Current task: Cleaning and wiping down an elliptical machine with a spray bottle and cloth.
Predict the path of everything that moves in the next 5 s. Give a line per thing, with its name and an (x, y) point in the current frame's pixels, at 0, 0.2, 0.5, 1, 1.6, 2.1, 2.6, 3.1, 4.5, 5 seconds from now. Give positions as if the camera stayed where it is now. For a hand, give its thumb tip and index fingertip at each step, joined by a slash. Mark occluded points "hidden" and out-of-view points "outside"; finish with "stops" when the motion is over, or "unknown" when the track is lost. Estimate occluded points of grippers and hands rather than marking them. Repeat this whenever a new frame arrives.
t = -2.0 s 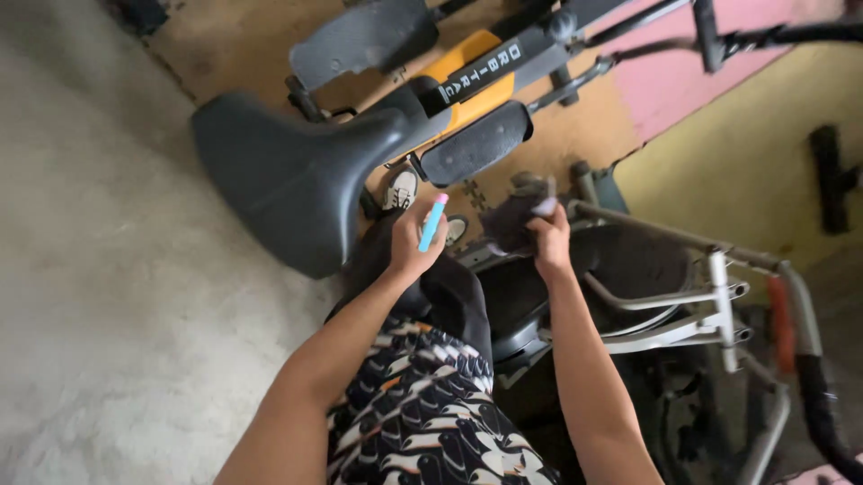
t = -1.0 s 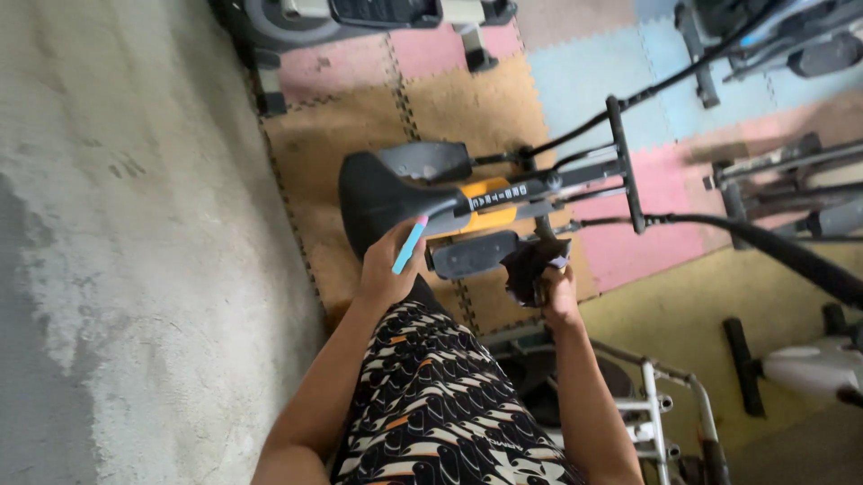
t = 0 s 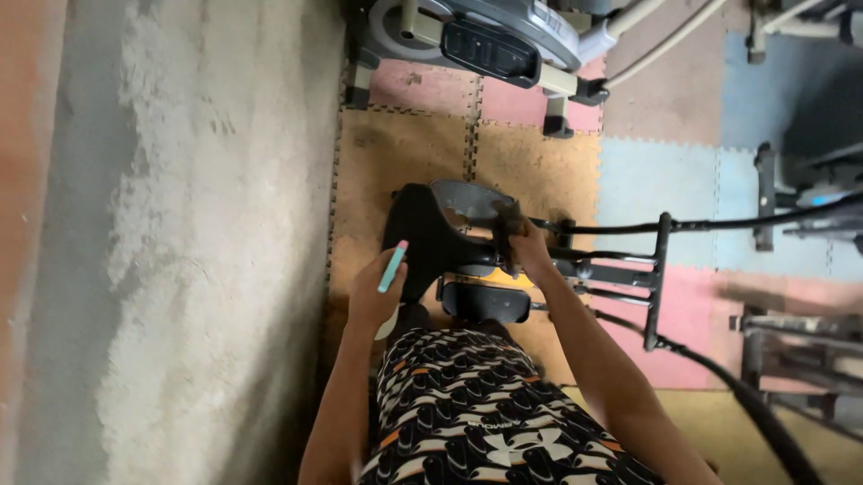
white spray bottle with blue and pink nozzle: (390, 286) (400, 304) (424, 325) (411, 339) (367, 364) (370, 353) (393, 337) (386, 337) (415, 328) (414, 329)
purple-gray cloth: (507, 236) (513, 230) (522, 224) (507, 222) (413, 261) (404, 266) (406, 201) (401, 201) (426, 196) (428, 228)
left hand: (402, 263)/(399, 252) (410, 278)/(406, 270) (429, 299)/(426, 292) (420, 311)/(419, 325) (372, 340)/(368, 335) (378, 329)/(374, 321) (400, 316)/(396, 312) (390, 312)/(382, 306) (430, 308)/(397, 286) (426, 306)/(398, 284)
right hand: (513, 239)/(510, 215) (518, 234)/(513, 216) (527, 231)/(526, 209) (513, 232)/(506, 205) (402, 286)/(386, 258) (385, 291)/(376, 267) (381, 221)/(384, 205) (380, 224)/(387, 217) (421, 182)/(437, 171) (422, 248)/(411, 216)

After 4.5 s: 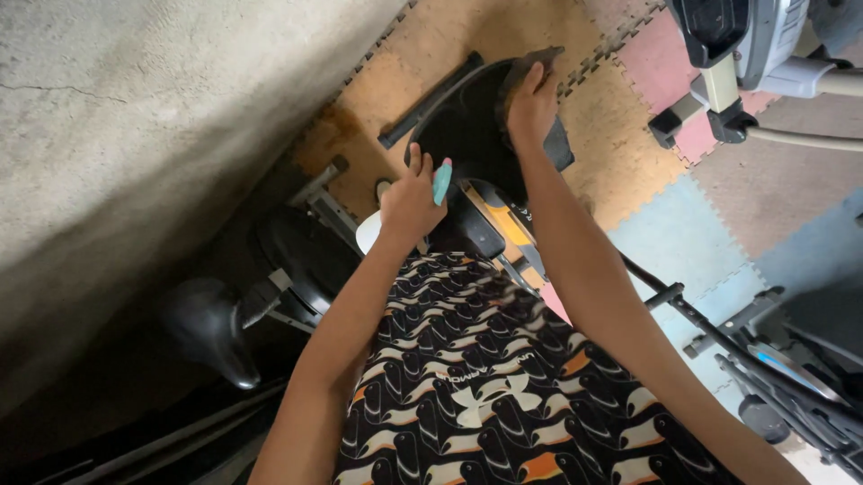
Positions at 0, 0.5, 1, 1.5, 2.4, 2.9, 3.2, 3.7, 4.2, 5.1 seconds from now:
white spray bottle with blue and pink nozzle: (410, 206) (408, 205) (396, 210) (387, 216) (397, 220) (359, 242) (348, 249) (370, 222) (388, 206) (402, 188)
purple-gray cloth: (523, 84) (504, 122) (436, 134) (421, 140) (439, 145) (445, 83) (409, 150) (469, 142) (479, 143) (442, 116)
left hand: (438, 200)/(425, 152) (436, 194)/(427, 151) (411, 190)/(408, 166) (401, 196)/(398, 172) (412, 202)/(408, 179) (368, 224)/(364, 201) (356, 233)/(355, 215) (381, 211)/(380, 194) (399, 195)/(398, 181) (407, 169)/(402, 162)
right hand: (535, 64)/(556, 68) (480, 136)/(500, 94) (420, 167)/(409, 129) (396, 173)/(389, 136) (432, 180)/(404, 162) (411, 109)/(418, 86) (403, 185)/(388, 170) (464, 166)/(463, 151) (469, 161)/(466, 143) (430, 133)/(434, 104)

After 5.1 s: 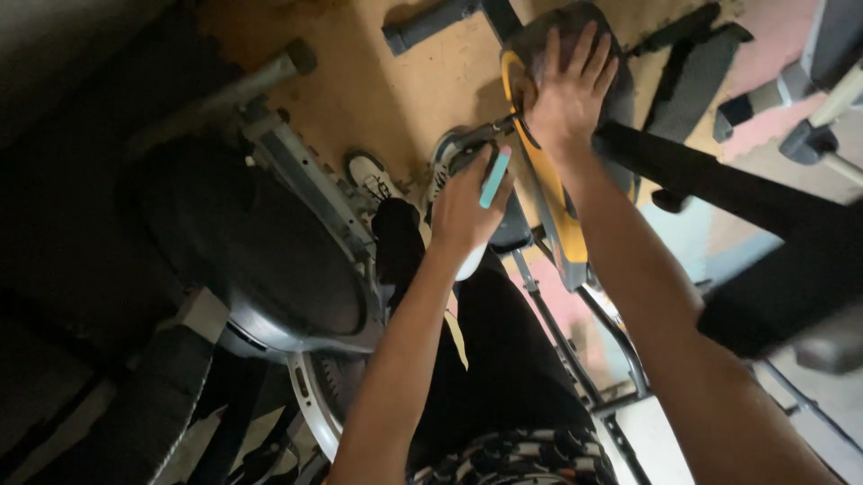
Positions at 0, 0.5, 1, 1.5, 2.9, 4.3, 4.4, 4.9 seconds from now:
white spray bottle with blue and pink nozzle: (485, 202) (482, 205) (461, 182) (444, 136) (413, 127) (442, 144) (443, 148) (448, 180)
purple-gray cloth: (564, 57) (559, 64) (534, 26) (513, 6) (436, 22) (517, 71) (518, 66) (527, 67)
left hand: (512, 174)/(489, 145) (503, 180)/(493, 153) (472, 154)/(462, 136) (453, 114)/(446, 97) (417, 100)/(407, 87) (451, 121)/(444, 111) (452, 125)/(446, 116) (459, 158)/(448, 144)
right hand: (524, 80)/(558, 27) (540, 98)/(539, 67) (492, 55)/(519, 22) (485, 31)/outside (444, 35)/(461, 13) (524, 89)/(513, 62) (519, 107)/(518, 84) (513, 115)/(510, 72)

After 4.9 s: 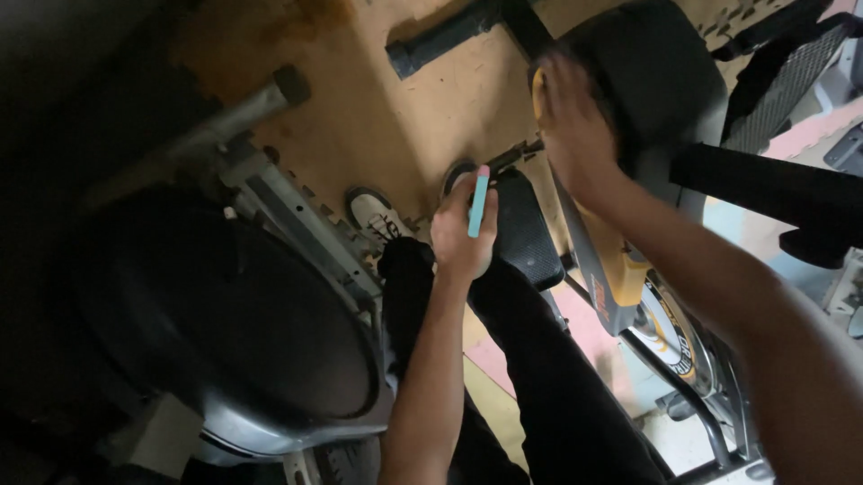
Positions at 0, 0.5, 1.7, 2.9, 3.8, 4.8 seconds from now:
white spray bottle with blue and pink nozzle: (479, 218) (488, 265) (589, 315) (565, 341) (506, 297) (541, 307)
purple-gray cloth: (566, 74) (613, 207) (620, 218) (599, 197) (549, 70) (570, 163)
left hand: (491, 191)/(475, 173) (506, 240)/(480, 203) (615, 292)/(606, 256) (582, 321)/(572, 289) (520, 275)/(506, 249) (555, 288)/(546, 262)
right hand: (550, 134)/(545, 82) (570, 119)/(563, 80) (609, 244)/(626, 213) (608, 217)/(593, 185) (540, 128)/(538, 100) (566, 168)/(556, 145)

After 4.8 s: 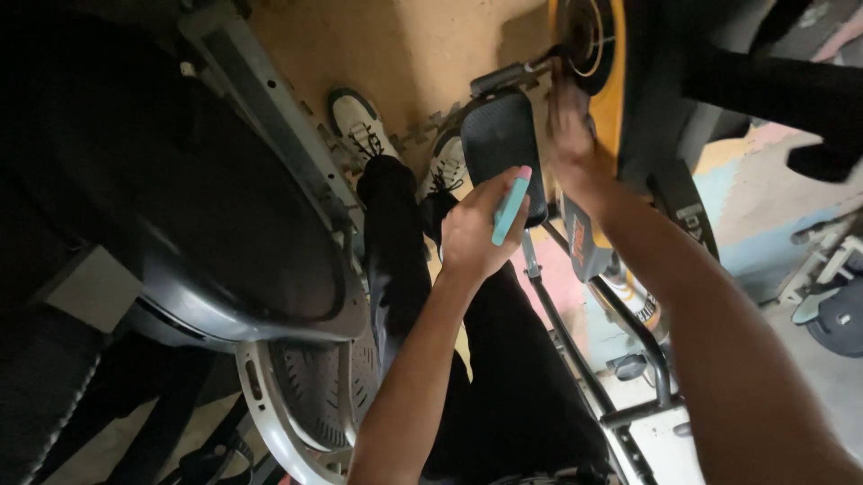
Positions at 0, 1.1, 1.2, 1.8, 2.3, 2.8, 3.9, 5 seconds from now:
white spray bottle with blue and pink nozzle: (506, 217) (593, 309) (596, 306) (620, 303) (688, 344) (709, 377) outside outside
purple-gray cloth: (564, 92) hidden hidden hidden (702, 239) (691, 250) (730, 357) (694, 364)
left hand: (523, 198)/(519, 169) (626, 288)/(626, 256) (630, 288)/(629, 258) (656, 286)/(641, 259) (722, 315)/(718, 299) (737, 351)/(741, 327) outside outside
right hand: (559, 98)/(553, 69) (542, 200)/(547, 183) (542, 209)/(555, 189) (527, 206)/(536, 201) (658, 240)/(713, 222) (669, 271)/(715, 251) (711, 378)/(736, 356) (670, 360)/(703, 354)

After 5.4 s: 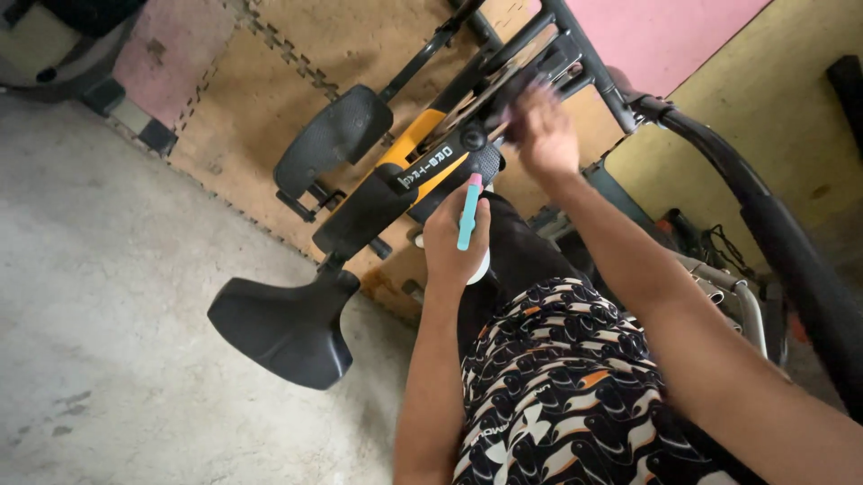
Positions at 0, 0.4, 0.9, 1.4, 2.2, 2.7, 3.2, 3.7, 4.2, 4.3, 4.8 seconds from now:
white spray bottle with blue and pink nozzle: (472, 229) (469, 233) (448, 278) (434, 267) (411, 248) (407, 242) (409, 226) (430, 216) (453, 195) (456, 190) (469, 180)
purple-gray cloth: (523, 97) (558, 36) (500, 150) (449, 177) (437, 188) (412, 179) (434, 165) (449, 152) (473, 132) (487, 119) (500, 103)
left hand: (484, 199)/(474, 179) (483, 204)/(477, 183) (465, 257)/(463, 237) (444, 247)/(443, 233) (418, 228)/(415, 220) (417, 227)/(415, 221) (419, 211)/(418, 205) (440, 203)/(439, 195) (466, 182)/(464, 170) (469, 174)/(466, 165) (482, 164)/(475, 148)
right hand: (512, 120)/(525, 87) (555, 59)/(586, 16) (499, 159)/(506, 136) (450, 192)/(448, 169) (435, 197)/(437, 187) (414, 181)/(395, 173) (440, 165)/(428, 153) (456, 155)/(437, 146) (483, 135)/(462, 121) (501, 125)/(480, 108) (515, 105)/(511, 89)

